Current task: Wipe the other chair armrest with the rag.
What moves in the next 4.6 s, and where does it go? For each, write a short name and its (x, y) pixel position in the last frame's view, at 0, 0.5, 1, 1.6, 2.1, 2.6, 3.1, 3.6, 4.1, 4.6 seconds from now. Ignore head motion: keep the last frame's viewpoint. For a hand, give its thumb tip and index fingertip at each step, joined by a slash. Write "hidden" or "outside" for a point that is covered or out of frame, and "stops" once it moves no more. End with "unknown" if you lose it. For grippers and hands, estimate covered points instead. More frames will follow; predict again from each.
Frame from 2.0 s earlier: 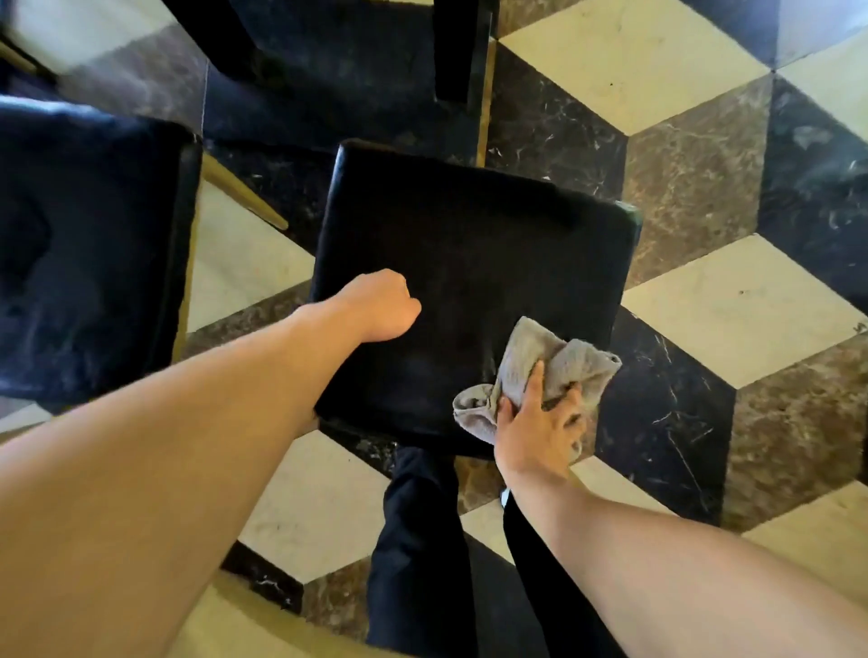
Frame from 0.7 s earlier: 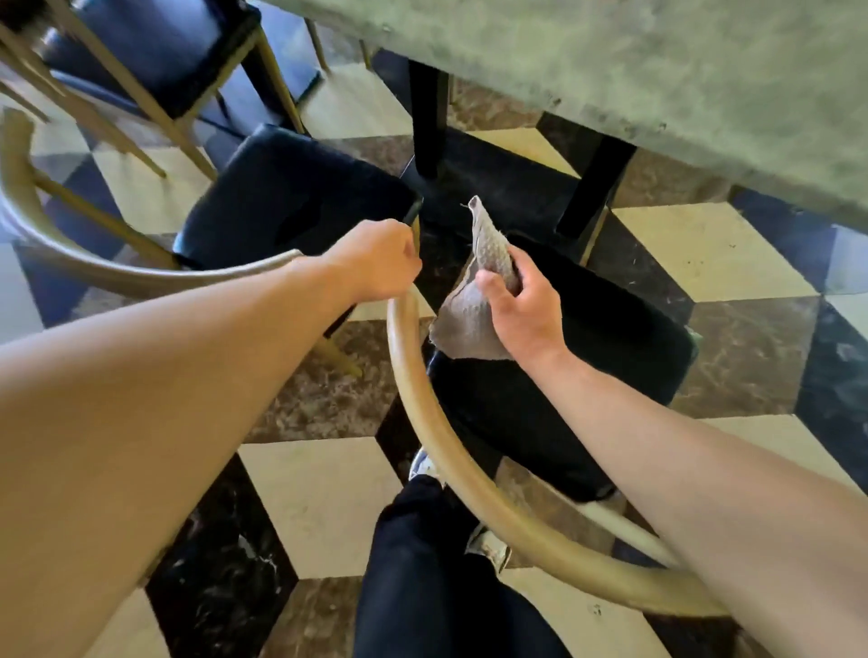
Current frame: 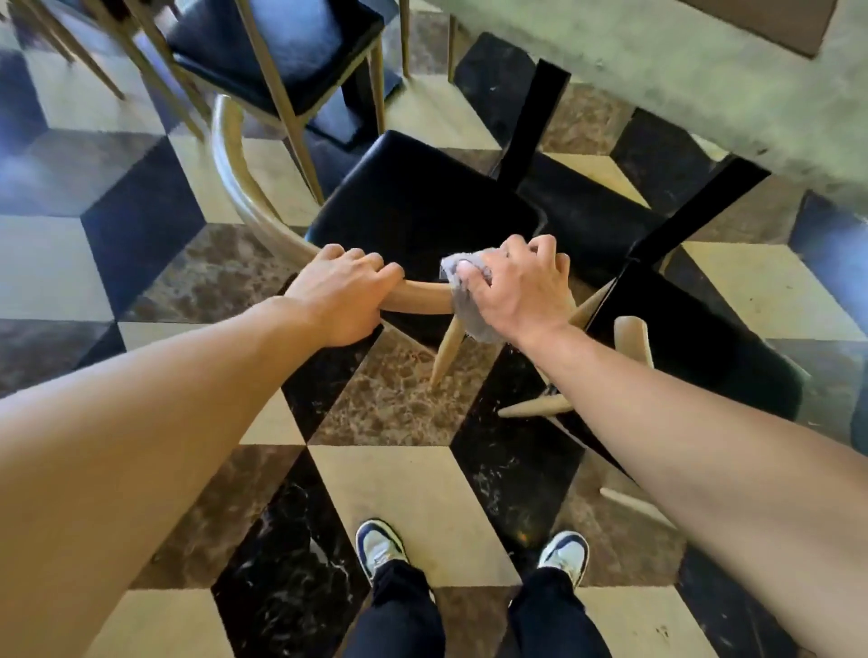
grey rag: (472, 289) (475, 288) (405, 283) (478, 285) (401, 278) (391, 286) (279, 226) (397, 285) (258, 204) (229, 150)
left hand: (385, 307)/(400, 278) (368, 309)/(361, 296) (354, 303)/(347, 293) (347, 299)/(353, 289) (351, 296)/(354, 291) (246, 219)/(252, 217) (250, 214)/(242, 204) (253, 207)/(242, 196) (218, 193)/(246, 170) (251, 70)/(264, 153)
right hand: (470, 261)/(484, 272) (482, 255)/(492, 283) (416, 252)/(426, 278) (497, 241)/(498, 274) (417, 246)/(422, 280) (410, 257)/(406, 284) (287, 199)/(291, 235) (408, 252)/(395, 284) (252, 176)/(276, 206) (198, 135)/(250, 144)

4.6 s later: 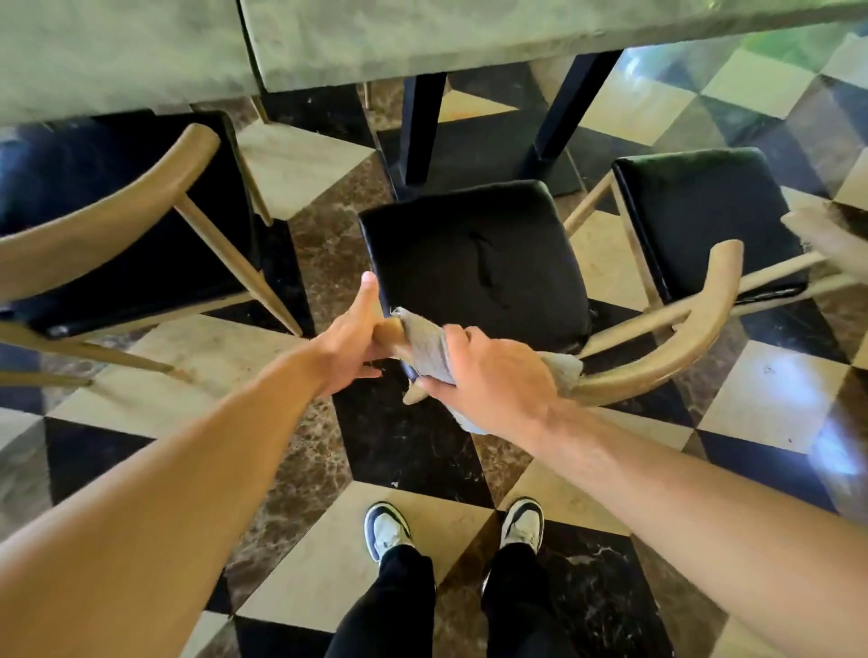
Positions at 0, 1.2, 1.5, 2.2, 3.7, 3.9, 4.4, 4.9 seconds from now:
grey rag: (454, 364) (399, 353) (579, 394) (653, 369) (607, 354) (631, 345) (619, 353) (503, 332)
left hand: (376, 275)/(418, 336) (258, 375)/(316, 408) (298, 312)/(334, 335) (482, 273)/(478, 320) (497, 305)/(489, 314) (494, 293)/(483, 303) (475, 302)/(465, 318) (390, 271)/(380, 291)
right hand: (417, 379)/(452, 341) (406, 381)/(389, 308) (546, 344)/(570, 371) (602, 348)/(626, 372) (598, 340)/(598, 345) (623, 346)/(628, 345) (613, 338)/(607, 343) (482, 317)/(492, 324)

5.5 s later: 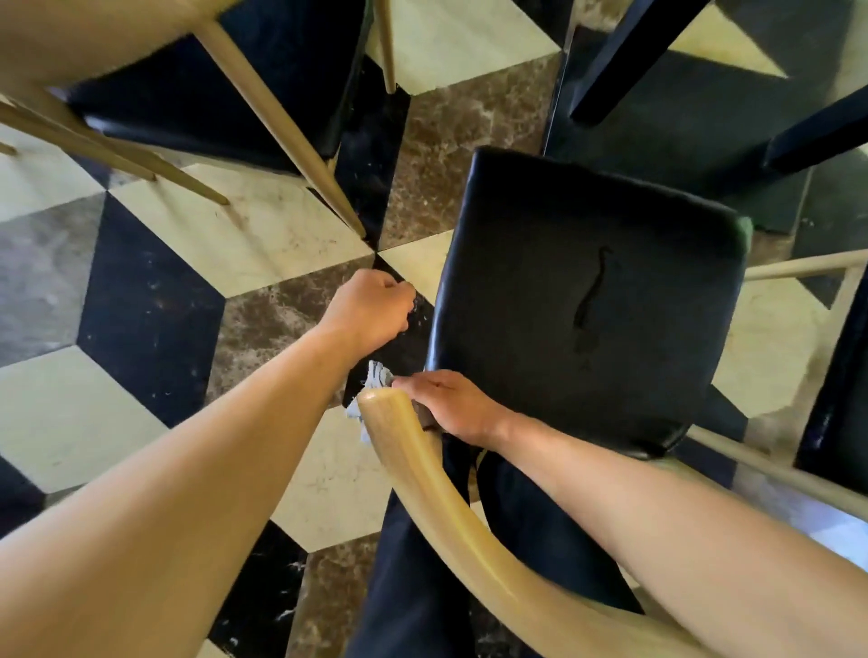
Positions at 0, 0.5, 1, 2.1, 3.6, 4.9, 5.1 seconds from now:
grey rag: (377, 396) (438, 416) (404, 388) (432, 406) (439, 262) (633, 180) (611, 180)
left hand: (403, 288)/(411, 312) (386, 304)/(396, 325) (387, 314)/(396, 329) (380, 309)/(391, 317) (368, 298)/(373, 315) (419, 213)/(425, 219) (441, 199)/(451, 199)
right hand: (394, 383)/(398, 418) (454, 383)/(434, 422) (413, 389)/(407, 418) (417, 390)/(427, 394) (426, 268)/(415, 250) (623, 163)/(640, 190) (597, 160)/(615, 184)

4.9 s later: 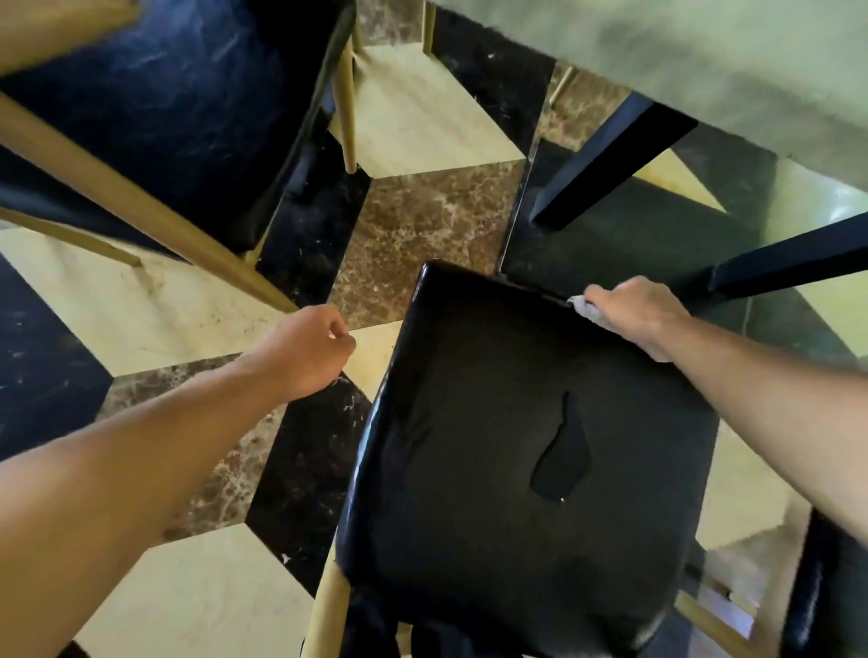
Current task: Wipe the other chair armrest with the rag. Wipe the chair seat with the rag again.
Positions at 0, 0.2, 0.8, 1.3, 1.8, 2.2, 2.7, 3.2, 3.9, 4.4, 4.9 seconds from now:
grey rag: (597, 312) (574, 309) (651, 334) (679, 520) (701, 446) (658, 346) (701, 343) (436, 279) (460, 282) (572, 362) (682, 425)
left hand: (345, 336)/(352, 344) (374, 321)/(389, 318) (415, 319)/(409, 332) (605, 361)/(588, 349) (542, 365)/(527, 354) (443, 363)/(428, 336) (435, 333)/(421, 296) (338, 297)/(363, 285) (319, 279)/(338, 295) (409, 294)/(415, 307) (457, 318)/(466, 331)
right hand: (587, 295)/(603, 322) (559, 288)/(577, 313) (651, 312)/(660, 339) (712, 475)/(680, 487) (729, 405)/(698, 415) (629, 361)/(642, 326) (695, 352)/(714, 335) (405, 303)/(415, 265) (434, 305)/(444, 269) (582, 393)/(570, 363) (648, 436)/(680, 439)

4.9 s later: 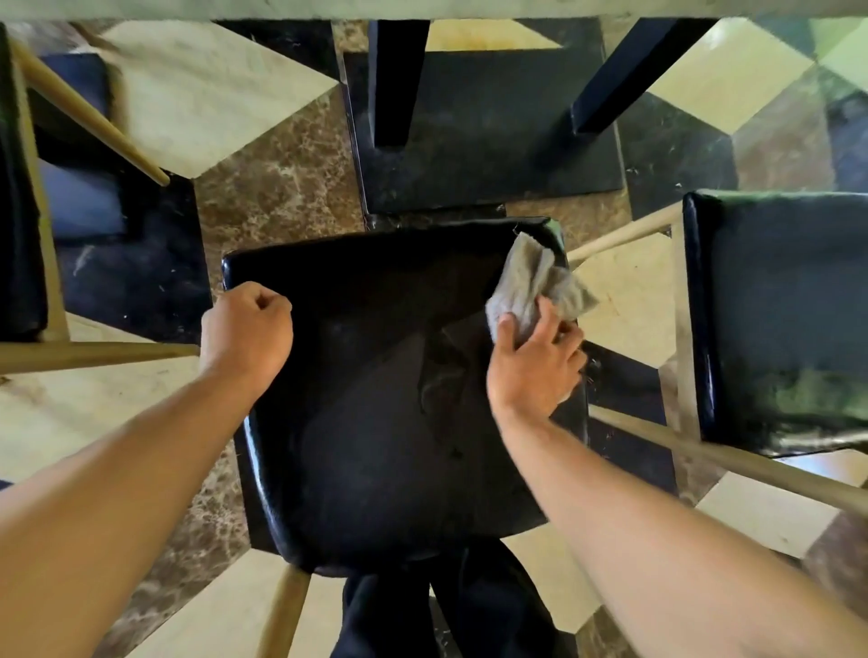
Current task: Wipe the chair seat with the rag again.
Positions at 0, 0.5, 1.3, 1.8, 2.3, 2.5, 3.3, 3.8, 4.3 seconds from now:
grey rag: (534, 292) (417, 300) (293, 426) (373, 300) (290, 339) (289, 389) (379, 443) (521, 404) (580, 439)
left hand: (269, 300)/(289, 306) (257, 305)/(277, 309) (211, 339)/(224, 342) (206, 392)/(230, 372) (202, 409)/(235, 391) (214, 375)/(233, 384) (301, 379)/(274, 363) (348, 408)/(315, 378) (349, 418)/(328, 395)
right hand: (507, 318)/(541, 305) (418, 337)/(433, 311) (287, 460)/(262, 416) (375, 324)/(357, 277) (256, 365)/(279, 345) (260, 433)/(257, 406) (390, 487)/(387, 475) (535, 443)/(528, 433) (598, 478)/(587, 470)

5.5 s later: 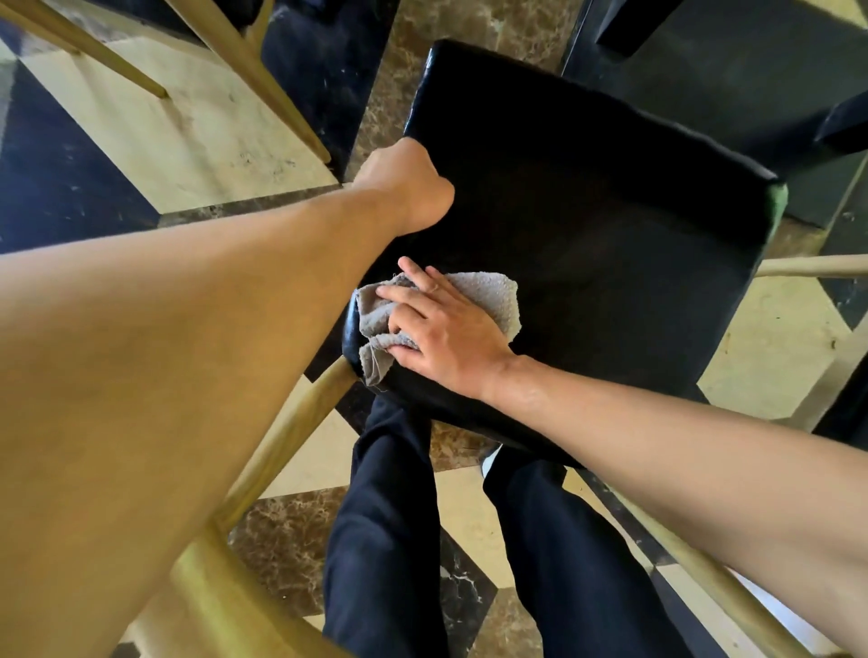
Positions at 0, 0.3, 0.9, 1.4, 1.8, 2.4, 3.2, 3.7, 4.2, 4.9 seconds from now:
grey rag: (427, 317) (433, 329) (445, 382) (562, 417) (583, 417) (478, 378) (526, 206) (561, 417) (660, 410) (773, 215)
left hand: (438, 193)/(433, 198) (434, 200)/(440, 209) (451, 295)/(454, 253) (448, 312)/(451, 243) (463, 289)/(444, 261) (404, 225)/(405, 244) (425, 238)/(424, 249) (454, 267)/(453, 287) (480, 265)/(480, 284) (557, 239)/(546, 245)
right hand: (394, 343)/(403, 327) (369, 353)/(370, 304) (410, 428)/(392, 416) (560, 482)/(545, 480) (562, 474)/(551, 472) (425, 407)/(423, 391) (498, 227)/(516, 196) (546, 483)/(542, 470) (658, 428)/(638, 427) (774, 217)/(799, 205)

